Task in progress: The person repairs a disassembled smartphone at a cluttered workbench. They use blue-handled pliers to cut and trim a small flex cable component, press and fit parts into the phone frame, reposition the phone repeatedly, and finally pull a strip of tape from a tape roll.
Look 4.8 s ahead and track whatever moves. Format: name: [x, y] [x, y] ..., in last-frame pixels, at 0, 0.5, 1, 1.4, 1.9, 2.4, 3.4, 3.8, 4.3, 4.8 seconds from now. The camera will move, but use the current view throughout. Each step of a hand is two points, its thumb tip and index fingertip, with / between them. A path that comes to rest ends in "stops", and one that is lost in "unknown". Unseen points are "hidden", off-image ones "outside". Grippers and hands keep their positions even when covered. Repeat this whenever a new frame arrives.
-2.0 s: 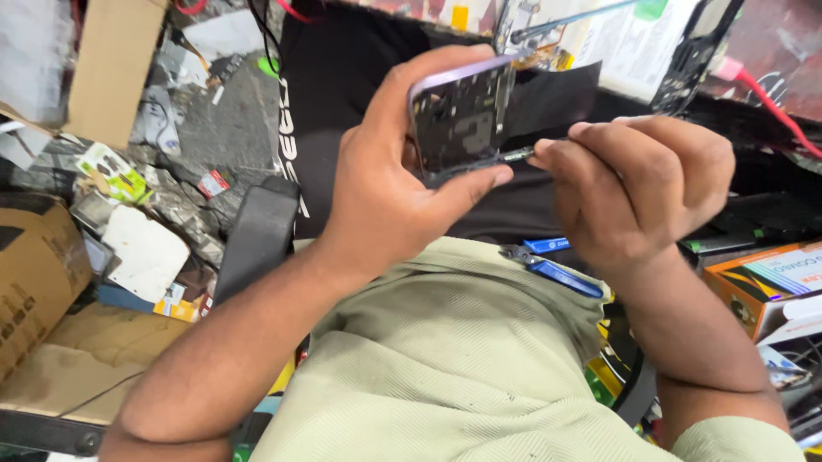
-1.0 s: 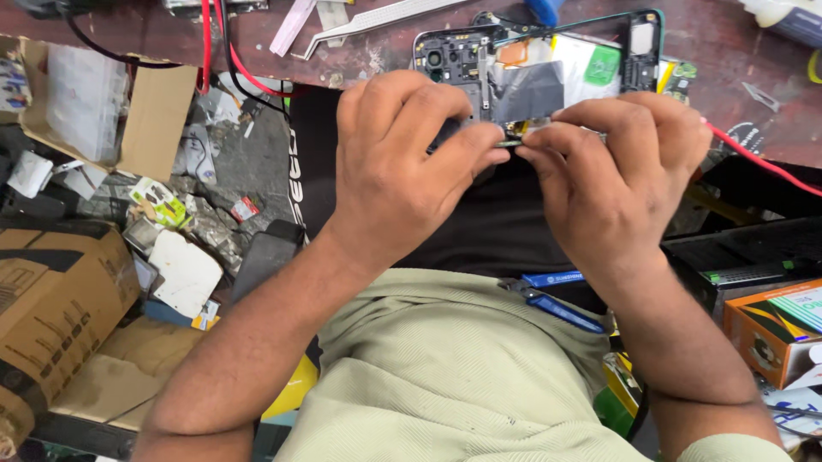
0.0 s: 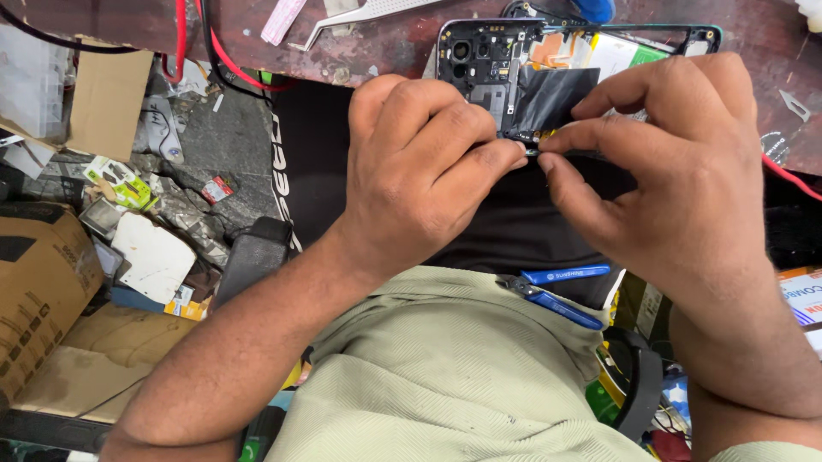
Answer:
smartphone frame with black sheet: [565, 83] [562, 91] [561, 165] [557, 177] [549, 180] [547, 179] [531, 161] [534, 161] [532, 161] [555, 161]
small thin light-blue phone component: [532, 153] [535, 157] [517, 168] [521, 168] [525, 167] [528, 167] [533, 159] [534, 161] [534, 160] [528, 167]
left hand: [508, 159]/[507, 148] [492, 163]/[499, 143] [478, 178]/[489, 165] [488, 186]/[497, 166] [487, 185]/[495, 172] [485, 181]/[498, 170] [488, 174]/[509, 159] [487, 177]/[512, 157] [489, 176]/[510, 158] [499, 172]/[510, 156]
right hand: [564, 159]/[566, 150] [579, 174]/[585, 166] [560, 204]/[552, 188] [556, 201]/[550, 188] [555, 196]/[548, 182] [555, 189]/[548, 181] [565, 187]/[557, 172] [569, 188]/[559, 171] [572, 189]/[559, 168] [583, 174]/[558, 155]

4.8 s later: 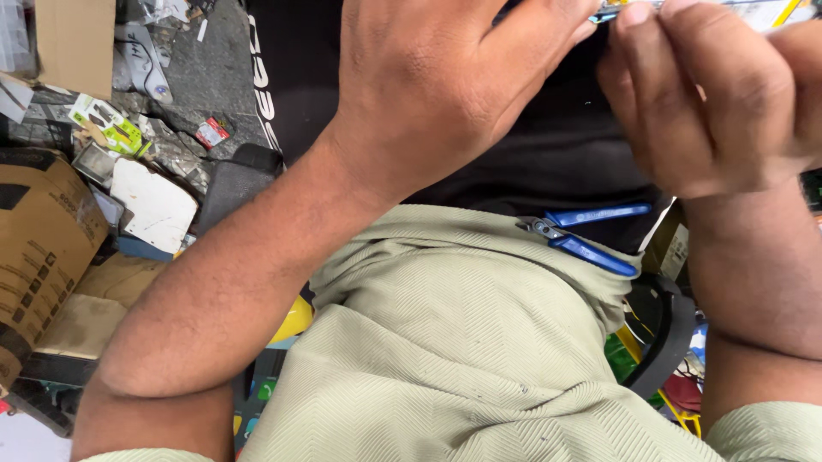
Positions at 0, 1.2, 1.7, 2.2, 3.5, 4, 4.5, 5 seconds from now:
smartphone frame with black sheet: [649, 4] outside stops
small thin light-blue phone component: [602, 18] [658, 154] [656, 234] [664, 318] [709, 395] [720, 436] [719, 433] [712, 430]
blue-handled cutting pliers: [574, 232] [574, 232] [595, 257] [769, 266] [704, 307] [667, 317] [663, 319] [659, 324]
left hand: [552, 34]/outside [614, 151]/[626, 139] [614, 242]/[608, 232] [627, 318]/[620, 312] [678, 379]/[694, 367] [670, 430]/[706, 409] [659, 415]/[708, 412] [654, 413]/[703, 407]
right hand: [673, 46]/[644, 8] [688, 114]/[706, 99] [600, 304]/[610, 228] [652, 288]/[717, 229] [603, 334]/[710, 232] [558, 347]/[732, 296] [575, 316]/[721, 300] [563, 319]/[712, 302]

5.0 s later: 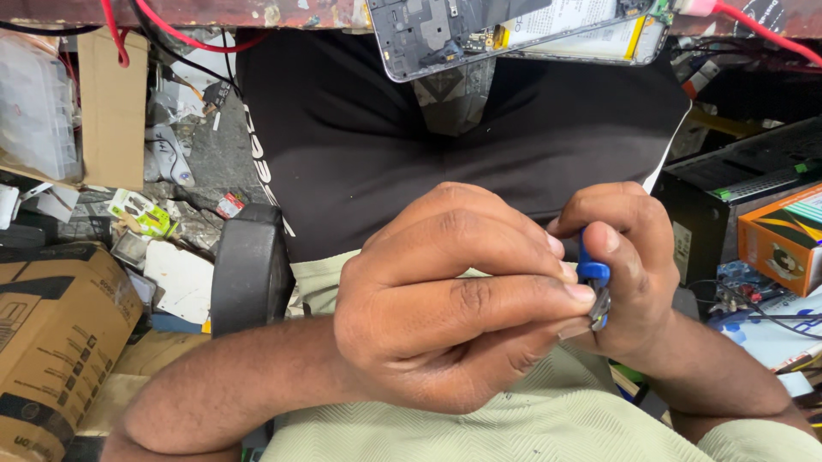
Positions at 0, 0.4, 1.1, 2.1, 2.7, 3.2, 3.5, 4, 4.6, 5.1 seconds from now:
small thin light-blue phone component: [596, 318] [592, 312] [593, 309] [596, 305] stops
blue-handled cutting pliers: [593, 273] [594, 277] [590, 276] [588, 269] [586, 265] stops
right hand: [522, 288]/[596, 229] [527, 288]/[595, 217] [529, 300]/[597, 222] [530, 280]/[598, 216] [534, 282]/[596, 223] [564, 259]/[587, 224] [555, 264]/[596, 226] [588, 246]/[582, 214] [587, 242]/[569, 212] [582, 251]/[578, 211]

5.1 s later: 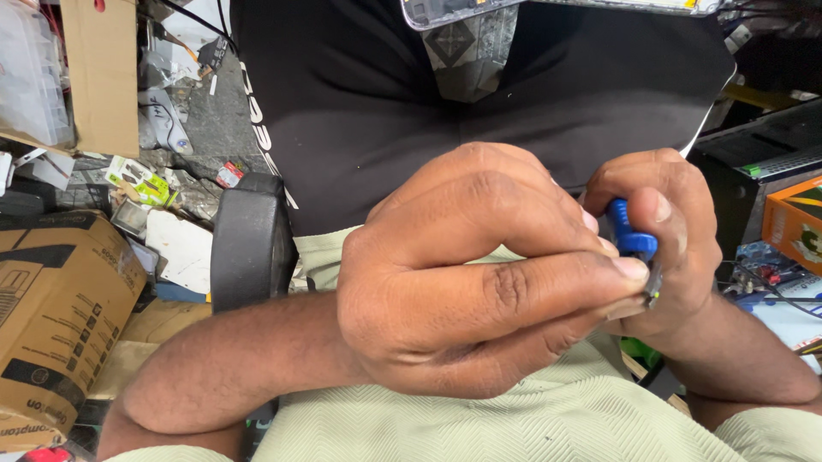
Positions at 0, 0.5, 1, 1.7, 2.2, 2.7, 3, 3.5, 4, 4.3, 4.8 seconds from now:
small thin light-blue phone component: [652, 294] [649, 293] [658, 301] [645, 265] [641, 271] [632, 254] [645, 265] hidden hidden hidden [641, 283]
blue-handled cutting pliers: [636, 244] [631, 244] [643, 252] [628, 206] [633, 218] [633, 218] [634, 213] [634, 207] [640, 202] [704, 254] [717, 268]
left hand: [603, 312]/[626, 271] [601, 313]/[627, 272] [608, 315]/[632, 276] [621, 273]/[621, 250] [617, 279]/[642, 263] [637, 295]/[647, 243] [631, 284]/[656, 252] [634, 274]/[641, 246] [612, 244]/[624, 217] [612, 265]/[630, 237] [610, 301]/[617, 270]
right hand: [617, 231]/[616, 184] [576, 263]/[644, 194] [582, 269]/[664, 198] [587, 245]/[591, 180] [637, 276]/[634, 243] [659, 249]/[641, 248] [660, 248]/[612, 249] [598, 249]/[593, 191] [618, 237]/[631, 166] [659, 285]/[683, 188] [709, 303]/[637, 200]

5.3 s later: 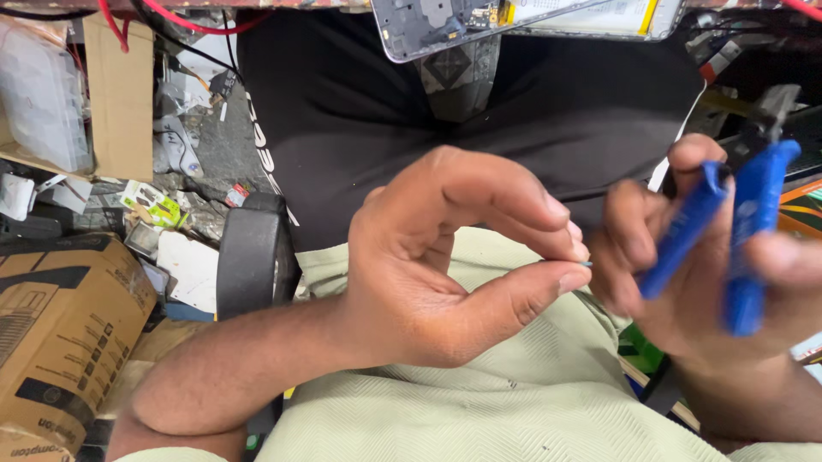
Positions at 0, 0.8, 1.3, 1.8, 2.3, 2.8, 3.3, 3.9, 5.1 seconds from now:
small thin light-blue phone component: [584, 264] [614, 358] [604, 344] [610, 341] [607, 321] hidden hidden [526, 65] [505, 35]
blue-handled cutting pliers: [726, 205] [662, 313] [658, 316] [658, 316] [685, 313] [607, 234] [584, 225] stops
left hand: [568, 276]/[537, 218] [596, 340]/[550, 376] [565, 338]/[522, 368] [572, 334]/[529, 364] [607, 310]/[526, 333] [580, 243]/[550, 203] [579, 243]/[584, 192] [479, 94]/[469, 33] [456, 52]/[464, 18]
right hand: [714, 241]/[641, 149] [601, 315]/[615, 311] [607, 319]/[606, 300] [622, 326]/[592, 289] [620, 288]/[649, 229] [581, 249]/[587, 201] [602, 238]/[612, 230] [563, 84]/[572, 75] [535, 57]/[534, 34]

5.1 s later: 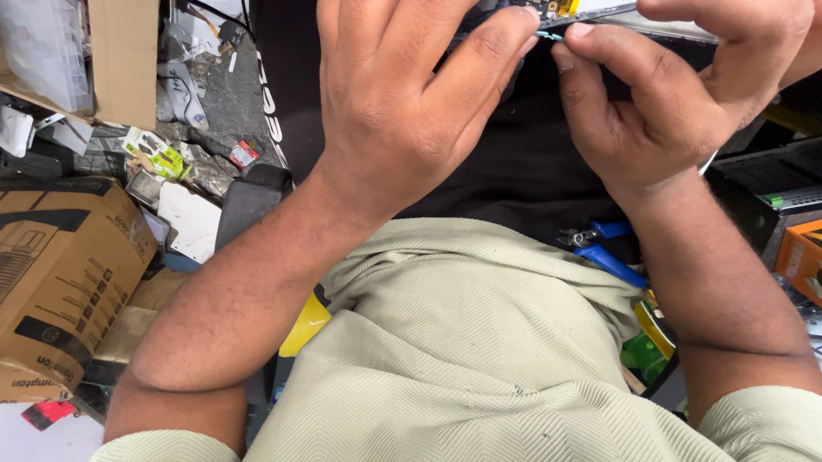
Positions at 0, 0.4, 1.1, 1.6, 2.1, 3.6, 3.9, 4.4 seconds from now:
smartphone frame with black sheet: [559, 8] [559, 8] [564, 11] [563, 16] [562, 18] [593, 23] [593, 26] [579, 26]
small thin light-blue phone component: [548, 36] [553, 32] [558, 29] [561, 28] [561, 22] hidden hidden [552, 28]
left hand: [493, 56]/[509, 21] [493, 49]/[511, 19] [503, 52]/[518, 12] [501, 56]/[525, 8] [509, 51]/[530, 6] [499, 45]/[533, 6] [496, 48]/[529, 11] [492, 54]/[525, 10]
right hand: [578, 65]/[582, 41] [573, 62]/[582, 36] [581, 69]/[593, 32] [584, 75]/[597, 40] [590, 57]/[594, 31] [595, 65]/[570, 40] [591, 65]/[573, 35] [597, 61]/[574, 50]

